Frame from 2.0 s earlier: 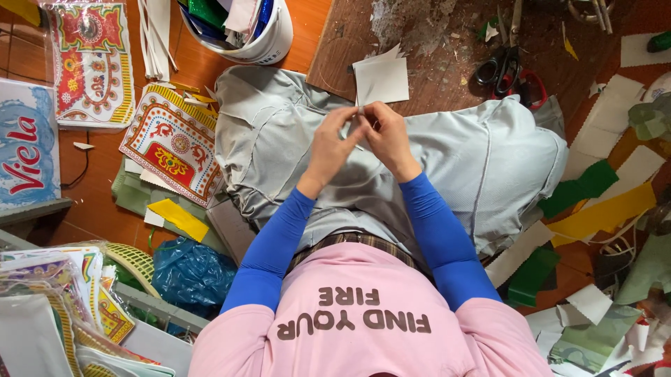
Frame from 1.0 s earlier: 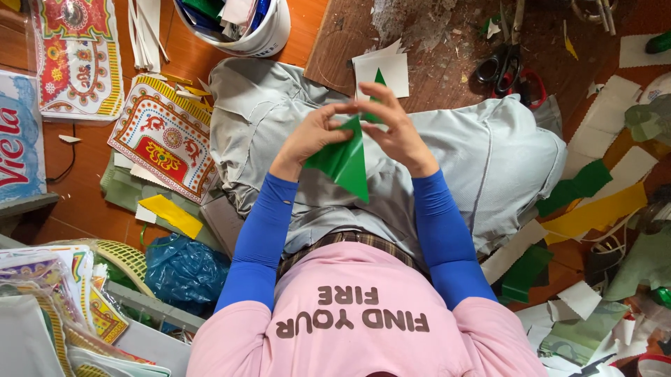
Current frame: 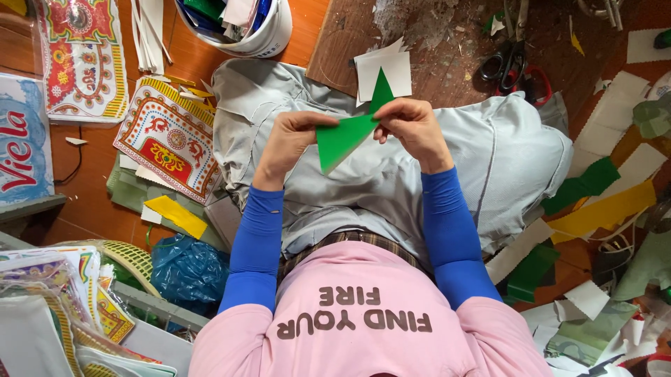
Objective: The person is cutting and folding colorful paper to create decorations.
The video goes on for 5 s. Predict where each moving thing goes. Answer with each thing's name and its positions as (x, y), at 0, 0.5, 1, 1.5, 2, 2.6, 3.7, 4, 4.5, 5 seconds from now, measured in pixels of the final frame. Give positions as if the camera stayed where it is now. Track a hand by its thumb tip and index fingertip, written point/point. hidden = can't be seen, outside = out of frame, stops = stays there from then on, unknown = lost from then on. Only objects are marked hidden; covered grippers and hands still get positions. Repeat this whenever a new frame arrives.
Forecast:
green paper triangle: (340, 139) (341, 147) (343, 154) (351, 149) (355, 153) (355, 143) (346, 144) (342, 155) (348, 143) (354, 144)
left hand: (324, 129)/(333, 119) (317, 142)/(334, 133) (354, 126)/(355, 128) (355, 120)/(353, 120) (359, 122)/(360, 118) (351, 120)/(351, 118) (335, 143)/(348, 129) (345, 132)/(361, 139) (353, 133)/(359, 144) (361, 135)/(364, 145)
right hand: (384, 118)/(380, 115) (382, 120)/(376, 123) (372, 123)/(367, 126) (365, 118)/(363, 114) (366, 111)/(366, 114) (367, 109)/(369, 112) (381, 123)/(375, 121) (375, 139)/(363, 140) (366, 122)/(360, 112) (370, 108)/(364, 110)

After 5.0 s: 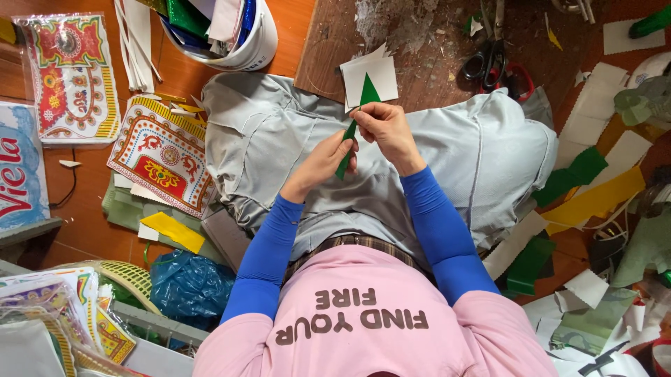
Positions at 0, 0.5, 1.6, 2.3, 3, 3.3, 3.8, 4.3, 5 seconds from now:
green paper triangle: (346, 150) (354, 120) (368, 116) (448, 12) stops
stack of white paper triangles: (368, 67) (368, 67) (368, 67) (368, 67) (368, 67) (373, 57) (378, 61) (338, 55) (359, 92)
left hand: (351, 140)/(355, 150) (349, 134)/(350, 151) (355, 116)/(352, 120) (367, 127)/(364, 126) (362, 115)/(364, 109) (362, 56)/(359, 41) (368, 69)/(364, 51) (327, 51)/(319, 30) (350, 91)/(353, 74)
right hand: (357, 113)/(352, 116) (376, 91)/(369, 93) (372, 92)/(373, 101) (378, 73)/(394, 62) (387, 71)/(395, 56) (388, 72)/(388, 68) (386, 80)/(388, 71) (390, 53)/(390, 48) (383, 73)/(385, 79)

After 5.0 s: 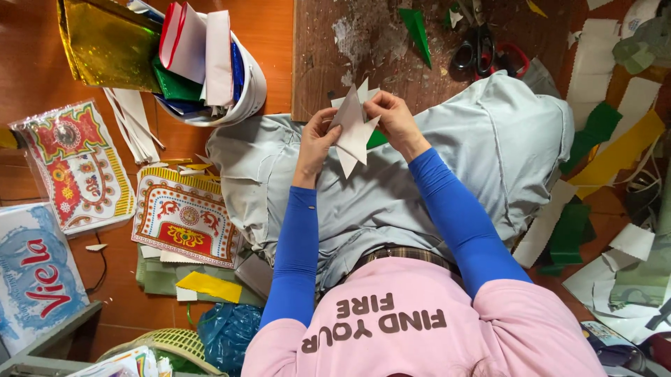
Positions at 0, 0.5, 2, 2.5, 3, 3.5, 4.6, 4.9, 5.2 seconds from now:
green paper triangle: (376, 139) (376, 139) (348, 128) (353, 134) (355, 137) (355, 137) (359, 158) (364, 173) (358, 188)
stack of white paper triangles: (350, 124) (319, 93) (332, 90) stops
white-backed green paper triangle: (364, 131) (377, 89) (370, 104) stops
left hand: (341, 127)/(339, 111) (307, 100)/(296, 84) (334, 116)/(343, 113) (349, 127)/(348, 110) (350, 126)/(350, 107) (352, 128)/(351, 108) (341, 175)/(355, 166) (356, 194)/(368, 167) (372, 164)/(375, 173)
right hand: (366, 103)/(370, 108) (389, 76)/(388, 78) (355, 122)/(356, 112) (354, 113)/(359, 115) (357, 110)/(357, 112) (358, 108)/(358, 112) (391, 135)/(384, 135) (396, 148)/(391, 149) (386, 156)/(381, 160)

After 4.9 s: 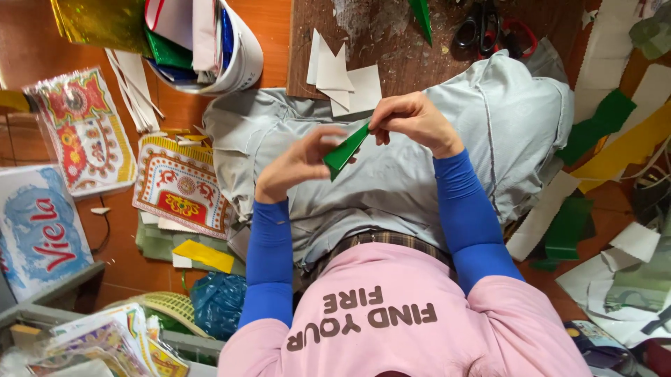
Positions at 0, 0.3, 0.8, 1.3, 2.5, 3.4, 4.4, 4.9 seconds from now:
green paper triangle: (346, 151) (340, 166) (346, 147) (351, 138) (347, 93) (351, 60) (439, 32) (439, 32)
white-backed green paper triangle: (363, 88) (363, 88) (363, 88) (363, 88) (363, 88) (363, 88) (363, 88) (336, 62)
left hand: (334, 173)/(348, 144) (354, 141)/(358, 152) (355, 134)/(360, 143) (355, 121)/(362, 130) (332, 129)/(343, 140) (326, 103)/(332, 101) (340, 105)/(347, 102) (340, 107)/(343, 102)
right hand: (380, 126)/(374, 127) (369, 135)/(363, 138) (365, 117)/(352, 100) (355, 108)/(354, 112) (378, 52)/(376, 62) (370, 72)/(373, 70) (371, 71)/(371, 67) (345, 87)/(355, 82)

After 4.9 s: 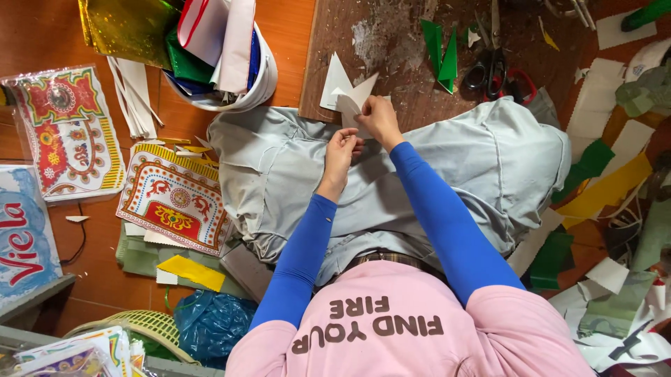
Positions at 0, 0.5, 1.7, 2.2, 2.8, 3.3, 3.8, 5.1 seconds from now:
green paper triangle: hidden (355, 95) (361, 128) (357, 132) (359, 137) (354, 144) (347, 159) (364, 156)
white-backed green paper triangle: (360, 96) (374, 102) (394, 124) stops
white-backed green paper triangle: hidden hidden hidden hidden hidden (375, 152) (398, 137) (379, 126)
left hand: (354, 135)/(356, 130) (343, 111)/(340, 106) (347, 134)/(352, 136) (342, 134)/(347, 133) (359, 137)/(361, 134) (357, 139)/(360, 135) (346, 145)/(348, 125) (358, 156)/(365, 154)
right hand: (358, 116)/(368, 113) (365, 115)/(375, 105) (374, 136)/(374, 134) (393, 129)/(399, 116) (367, 159)/(385, 157) (380, 148)/(386, 147) (406, 130)/(405, 129) (396, 140)/(395, 136)

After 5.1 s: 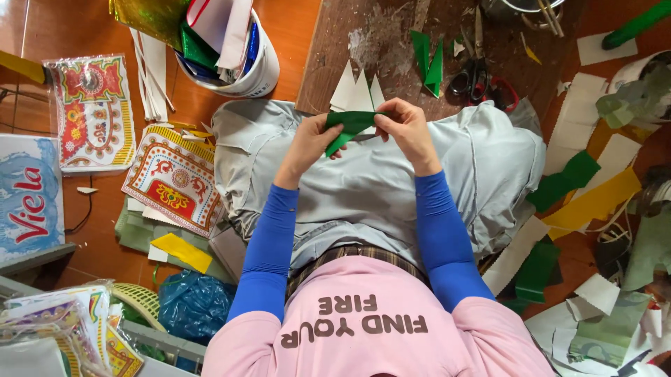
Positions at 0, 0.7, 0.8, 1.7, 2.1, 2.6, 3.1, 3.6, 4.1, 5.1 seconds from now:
green paper triangle: (347, 127) (335, 168) (336, 169) (356, 133) (349, 150) (352, 152) (370, 133) (345, 141) (413, 79) (448, 66)
white-backed green paper triangle: (361, 94) (361, 94) (361, 94) (361, 94) (361, 94) (361, 94) (361, 94) (361, 94) (361, 94) (345, 111)
left hand: (341, 126)/(348, 126) (350, 151)/(352, 159) (354, 154)/(356, 162) (354, 137)/(351, 150) (357, 138)/(347, 146) (357, 133)/(353, 137) (341, 143)/(343, 145) (337, 106)/(337, 106) (339, 121)/(344, 121) (337, 115)/(343, 113)
right hand: (379, 114)/(378, 111) (365, 145)/(357, 144) (363, 143)/(357, 143) (360, 119)/(356, 122) (355, 124)/(360, 131) (359, 120)/(367, 128) (389, 101)/(390, 113) (345, 137)/(351, 141) (411, 92)/(411, 98) (362, 135)/(364, 133)

